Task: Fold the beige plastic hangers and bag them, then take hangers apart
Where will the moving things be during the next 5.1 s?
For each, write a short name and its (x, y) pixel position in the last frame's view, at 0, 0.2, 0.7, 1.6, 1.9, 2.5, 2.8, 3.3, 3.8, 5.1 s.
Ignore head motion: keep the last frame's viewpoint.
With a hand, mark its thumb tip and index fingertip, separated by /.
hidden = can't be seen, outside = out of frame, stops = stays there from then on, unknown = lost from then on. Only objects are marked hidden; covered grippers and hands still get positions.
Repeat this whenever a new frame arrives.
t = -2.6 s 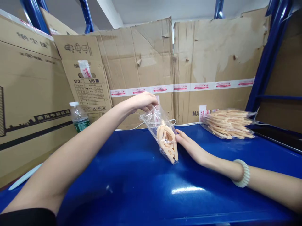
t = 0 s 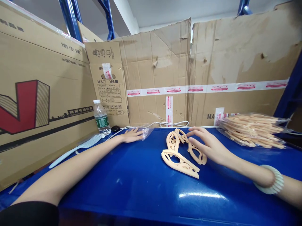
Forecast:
clear plastic bag: (144, 131) (144, 129) (137, 133) stops
beige folding hanger: (180, 164) (180, 164) (184, 160) (178, 141) (173, 154) (178, 152) (169, 173) (168, 179) (160, 162) (171, 159)
beige folding hanger: (197, 153) (197, 153) (194, 148) (193, 138) (192, 134) stops
beige folding hanger: (173, 142) (173, 142) (173, 137) (164, 130) stops
beige folding hanger: (182, 136) (182, 136) (182, 136) (181, 128) (178, 130) stops
beige hanger end piece: hidden hidden hidden hidden hidden (203, 141) (203, 149) (209, 176) (220, 124) hidden
right hand: (190, 137)/(187, 138) (196, 130)/(194, 128) (188, 159)/(183, 145) (189, 133)/(188, 133) (184, 156)/(188, 158) (187, 150)/(188, 149) (184, 158)/(183, 157) (190, 165)/(187, 169) (203, 137)/(200, 139) (185, 168)/(183, 170)

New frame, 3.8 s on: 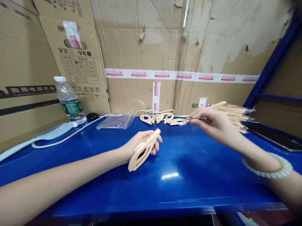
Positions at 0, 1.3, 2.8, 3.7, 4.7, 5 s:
beige folding hanger: (143, 151) (155, 147) (150, 140) (152, 140) (153, 140) (157, 144)
beige hanger end piece: (208, 110) hidden (187, 144) stops
curved beige hanger arm: hidden (166, 134) (179, 141) (178, 137) (179, 135) (176, 131)
left hand: (160, 135)/(162, 143) (159, 138)/(160, 136) (150, 129)/(154, 135) (156, 140)/(157, 134) (157, 141)/(159, 133) (162, 146)/(164, 137)
right hand: (190, 124)/(186, 127) (169, 156)/(166, 158) (185, 155)/(179, 147) (183, 144)/(178, 145) (183, 145)/(177, 144) (175, 151)/(161, 147)

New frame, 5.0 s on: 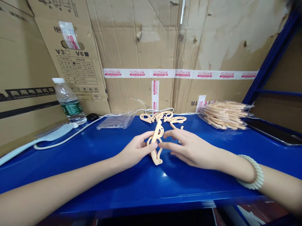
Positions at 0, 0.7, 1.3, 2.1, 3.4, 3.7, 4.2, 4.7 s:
beige folding hanger: (156, 143) (153, 140) (155, 150) (141, 161) (152, 151) (154, 145) (154, 154) (149, 151)
beige hanger end piece: hidden (163, 128) (183, 158) (193, 136) hidden hidden (185, 134) (185, 134)
beige hanger hook: hidden (160, 155) hidden hidden (163, 139) (174, 137) (174, 141) (174, 141)
left hand: (161, 143)/(163, 135) (156, 138)/(161, 134) (157, 145)/(160, 142) (154, 136)/(152, 147) (150, 129)/(147, 134) (150, 133)/(146, 122) (164, 160)/(159, 161) (163, 161)/(157, 162)
right hand: (174, 148)/(160, 145) (174, 144)/(164, 133) (166, 147)/(167, 151) (181, 128)/(183, 135) (170, 166)/(161, 156) (171, 160)/(165, 157) (168, 164)/(163, 160) (167, 164)/(164, 162)

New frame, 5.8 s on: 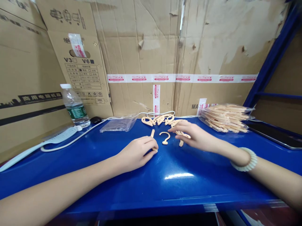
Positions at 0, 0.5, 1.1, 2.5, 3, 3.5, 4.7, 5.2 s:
beige folding hanger: (178, 122) (178, 122) (178, 122) (178, 122) (178, 122) (178, 122) (180, 123) (175, 113)
curved beige hanger arm: (181, 139) (177, 134) (177, 136) stops
right hand: (176, 137)/(168, 134) (179, 146)/(178, 148) (189, 141)/(183, 135) (186, 132)/(186, 133) (185, 132)/(186, 133) (186, 128)/(187, 129) (181, 127)/(177, 122) (174, 123)/(174, 113)

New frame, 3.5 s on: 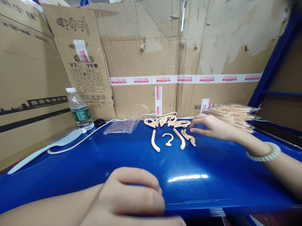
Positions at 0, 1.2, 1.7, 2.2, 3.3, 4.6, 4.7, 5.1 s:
beige folding hanger: (181, 124) (184, 124) (178, 114) (166, 142) (160, 144) (153, 177) (154, 176) (148, 164)
beige hanger end piece: hidden hidden hidden hidden (181, 133) (193, 174) (193, 177) (205, 111)
left hand: (171, 217)/(184, 223) (150, 134)/(144, 136) (160, 144)/(162, 146) (167, 149)/(166, 154) (151, 135)/(150, 150) (166, 156)/(163, 169) (166, 156)/(162, 168) (166, 145)/(167, 156)
right hand: (190, 130)/(191, 131) (184, 128)/(180, 123) (178, 125)/(178, 114) (169, 142)/(169, 145) (179, 134)/(181, 136) (175, 162)/(178, 165) (173, 163)/(179, 165) (189, 120)/(186, 122)

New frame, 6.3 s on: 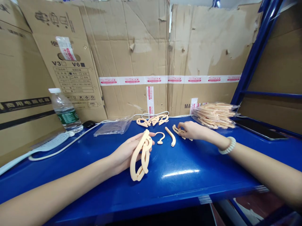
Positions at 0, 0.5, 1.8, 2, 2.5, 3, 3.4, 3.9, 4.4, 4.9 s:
beige folding hanger: (141, 156) (144, 150) (144, 140) (144, 141) (139, 143) (140, 142) (140, 142) (144, 144) (146, 142) (147, 139)
curved beige hanger arm: hidden hidden (176, 128) (178, 129) (183, 124) (174, 129) (176, 136) (171, 129) hidden hidden
left hand: (150, 138)/(154, 135) (146, 134)/(150, 129) (146, 134)/(152, 142) (146, 134)/(153, 143) (138, 135)/(142, 140) (140, 135)/(144, 141) (140, 135)/(144, 141) (150, 141)/(149, 144) (151, 142)/(151, 137) (147, 142)/(151, 136)
right hand: (180, 132)/(179, 130) (166, 143)/(158, 139) (164, 142)/(164, 145) (165, 145)/(164, 148) (166, 141)/(166, 147) (179, 131)/(177, 137) (179, 138)/(173, 140) (170, 139)/(171, 137) (163, 145)/(160, 145) (165, 134)/(165, 132)

